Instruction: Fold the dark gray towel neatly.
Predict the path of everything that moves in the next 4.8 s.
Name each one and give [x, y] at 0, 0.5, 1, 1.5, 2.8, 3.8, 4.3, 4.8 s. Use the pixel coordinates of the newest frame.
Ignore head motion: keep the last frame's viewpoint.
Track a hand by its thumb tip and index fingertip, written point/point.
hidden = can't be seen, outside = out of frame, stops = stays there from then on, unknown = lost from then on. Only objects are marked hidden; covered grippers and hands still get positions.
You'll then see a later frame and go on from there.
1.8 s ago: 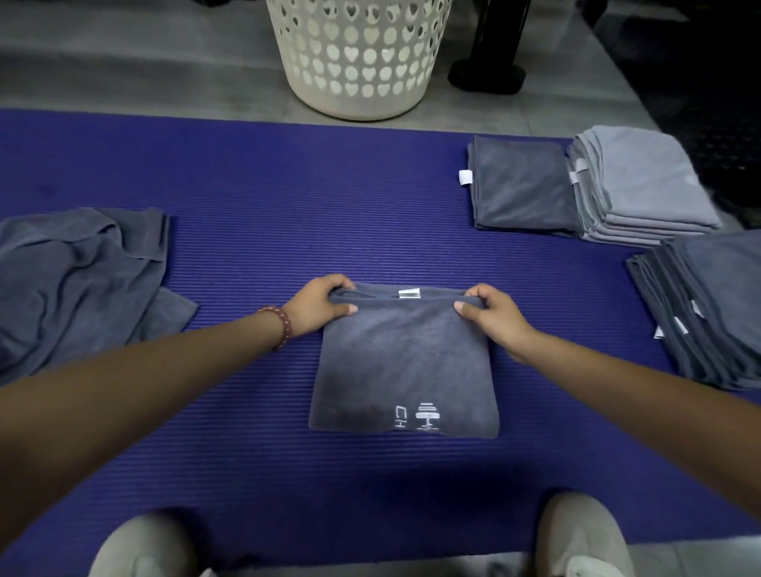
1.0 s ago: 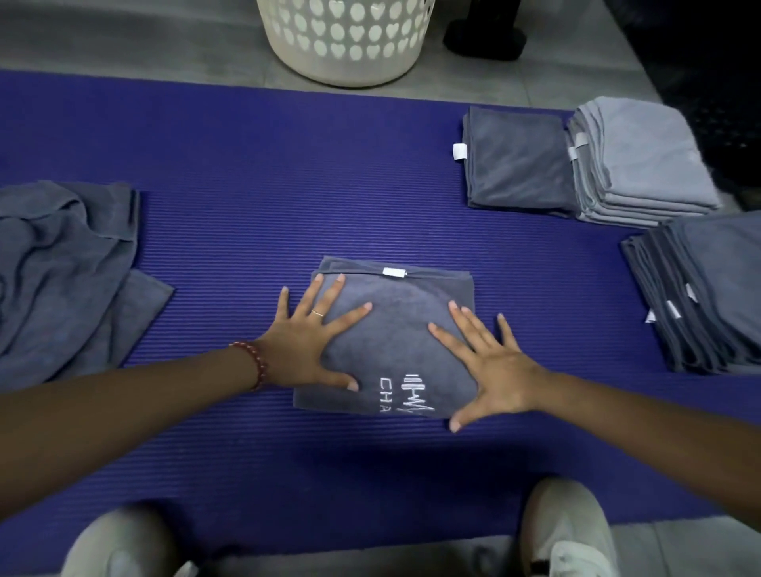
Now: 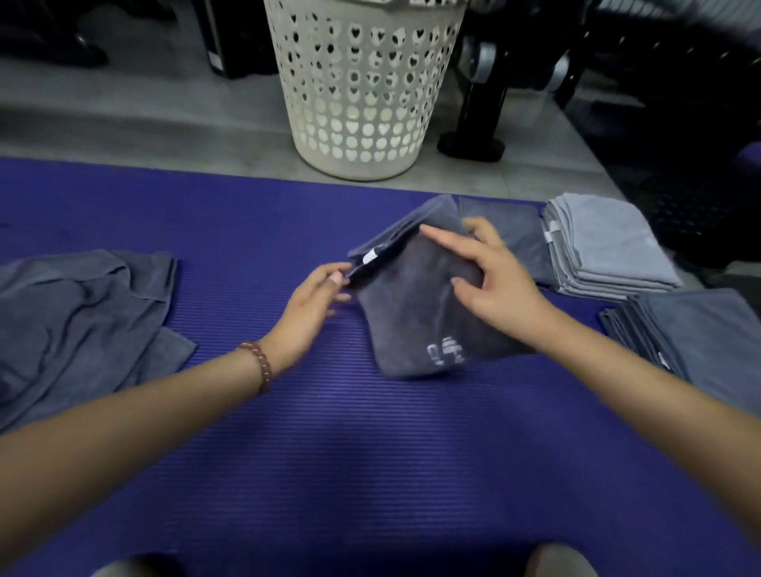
dark gray towel with white logo: [434, 292] [421, 380] [421, 378] [422, 381] [517, 226] [522, 228] [521, 228] [513, 232]
left hand: [339, 271]/[353, 267] [360, 379]/[355, 375] [379, 371]/[360, 363] [386, 393]/[369, 366] [476, 247]/[478, 228] [492, 227]/[490, 215] [471, 186]/[476, 183] [508, 263]/[508, 222]
right hand: [453, 279]/[421, 223] [440, 461]/[402, 438] [453, 379]/[462, 339] [453, 381]/[459, 336] [539, 276]/[545, 257] [511, 258]/[520, 233] [512, 257]/[517, 235] [519, 240]/[543, 214]

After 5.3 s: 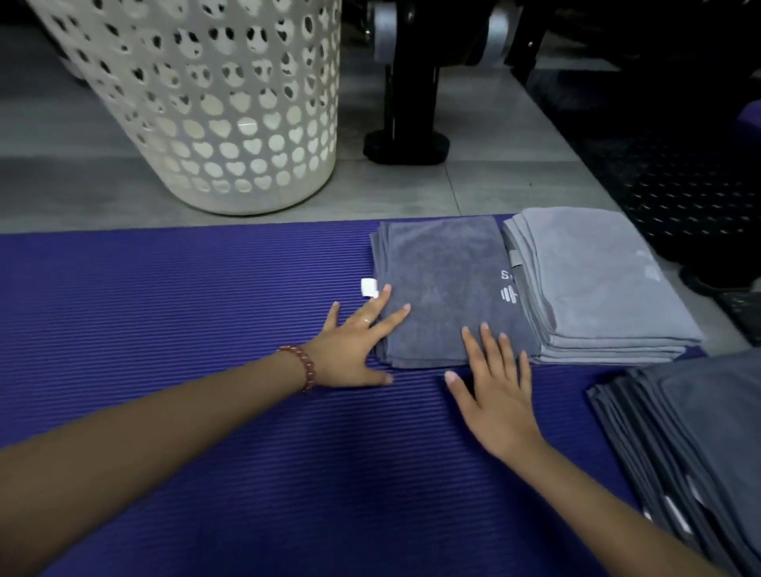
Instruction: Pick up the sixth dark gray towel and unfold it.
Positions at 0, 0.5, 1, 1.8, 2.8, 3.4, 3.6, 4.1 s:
left hand: [399, 378]/[407, 304] outside outside outside outside outside/[113, 523] outside/[131, 560] outside
right hand: [450, 367]/[469, 321] [118, 504]/[93, 507] outside outside [278, 406]/[296, 386] outside outside/[266, 491] [305, 504]/[300, 474]

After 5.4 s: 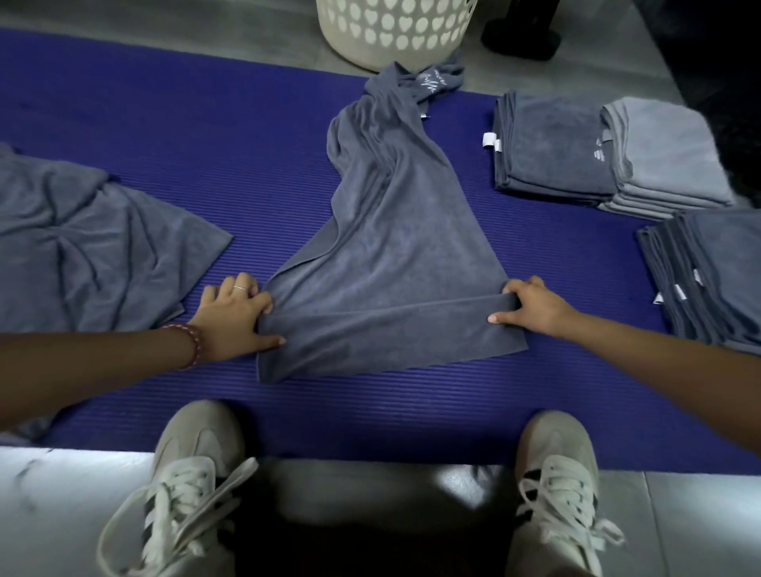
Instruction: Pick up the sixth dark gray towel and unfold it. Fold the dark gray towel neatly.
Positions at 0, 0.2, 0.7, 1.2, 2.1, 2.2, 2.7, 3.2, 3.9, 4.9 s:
dark gray towel with white logo: [395, 244] [396, 245] [399, 208] [405, 179] [384, 238] [383, 241] [379, 239] [379, 242] [384, 227] [390, 230]
left hand: [284, 343]/[263, 314] [278, 347]/[266, 300] [254, 239]/[268, 227] [246, 209]/[270, 193] [262, 343]/[277, 312] [274, 317]/[293, 304] [282, 311]/[294, 289] [301, 263]/[293, 238] [309, 162]/[309, 166] [361, 151]/[363, 132]
right hand: [488, 319]/[502, 299] [480, 306]/[505, 285] [531, 234]/[512, 256] [551, 221]/[548, 235] [508, 335]/[511, 313] [498, 317]/[491, 301] [473, 315]/[473, 297] [463, 255]/[469, 239] [462, 168]/[460, 168] [427, 156]/[426, 157]

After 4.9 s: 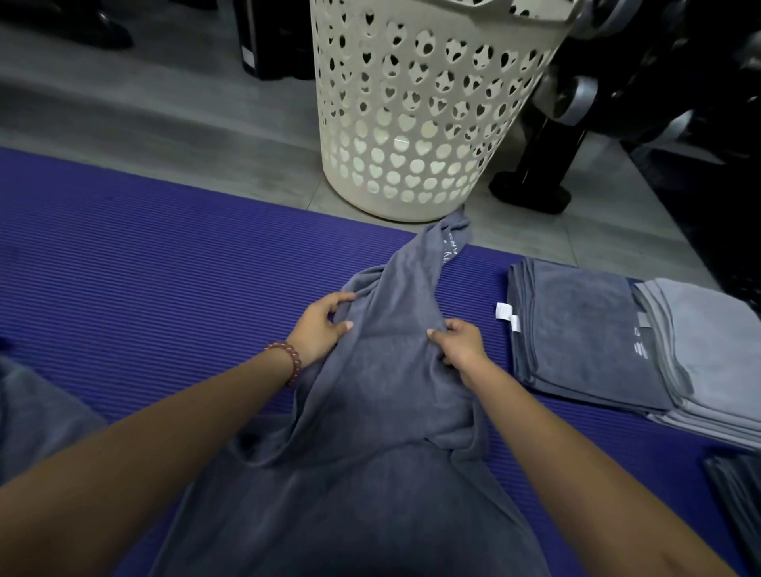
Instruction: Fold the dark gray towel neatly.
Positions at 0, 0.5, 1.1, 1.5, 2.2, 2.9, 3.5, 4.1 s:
dark gray towel with white logo: [375, 428] [371, 480] [378, 457] [384, 426] [374, 532] outside [383, 567] [390, 547]
left hand: [347, 322]/[353, 298] [293, 329]/[295, 345] [354, 338]/[354, 306] [350, 303]/[361, 286] [287, 340]/[292, 310] unknown
right hand: [429, 330]/[428, 332] [540, 382]/[496, 396] [444, 340]/[461, 300] [452, 317]/[471, 273] [485, 424]/[504, 393] outside outside outside

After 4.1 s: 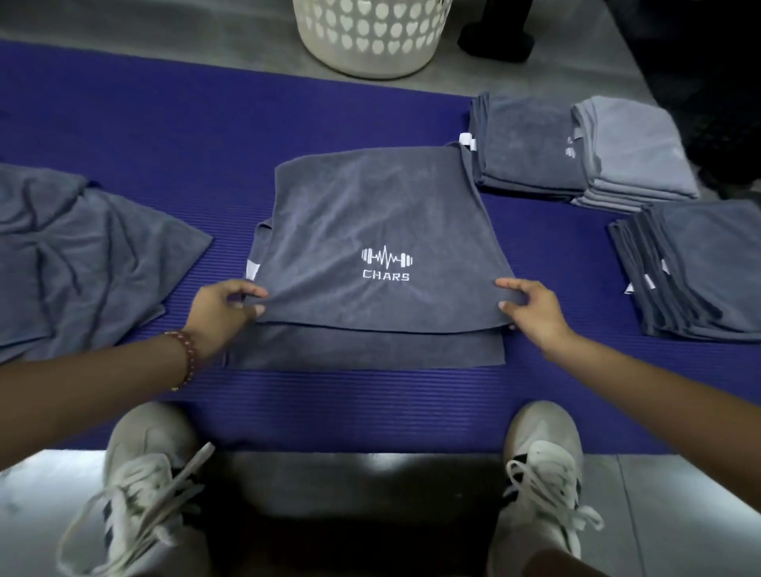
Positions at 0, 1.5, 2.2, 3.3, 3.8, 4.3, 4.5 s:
dark gray towel with white logo: [380, 252] [372, 192] [386, 141] [352, 186] [374, 58] outside outside
left hand: [259, 308]/[264, 291] [230, 163]/[244, 137] [246, 157]/[266, 145] outside outside outside outside
right hand: [502, 303]/[499, 280] [508, 165]/[515, 148] [526, 183]/[532, 164] [438, 14]/outside [516, 38]/[539, 57] outside outside

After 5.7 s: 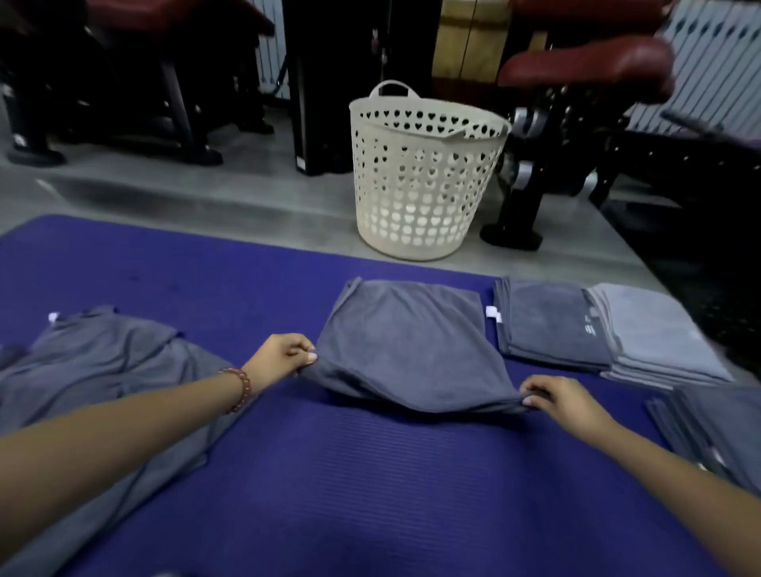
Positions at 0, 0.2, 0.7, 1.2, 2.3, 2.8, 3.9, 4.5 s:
dark gray towel with white logo: [410, 349] [409, 371] [403, 427] [405, 424] [404, 467] [402, 474] [402, 428] [400, 424]
left hand: [306, 359]/[307, 361] [296, 426]/[305, 430] [253, 543]/[272, 541] [282, 501]/[269, 480] outside/[363, 538] [331, 459]/[332, 413] [313, 315]/[316, 324] [324, 325]/[328, 315]
right hand: [529, 405]/[525, 402] [520, 450]/[514, 448] [520, 572]/outside [515, 519]/[541, 503] outside/[413, 574] [486, 427]/[477, 412] [405, 359]/[417, 341] [400, 351]/[418, 341]

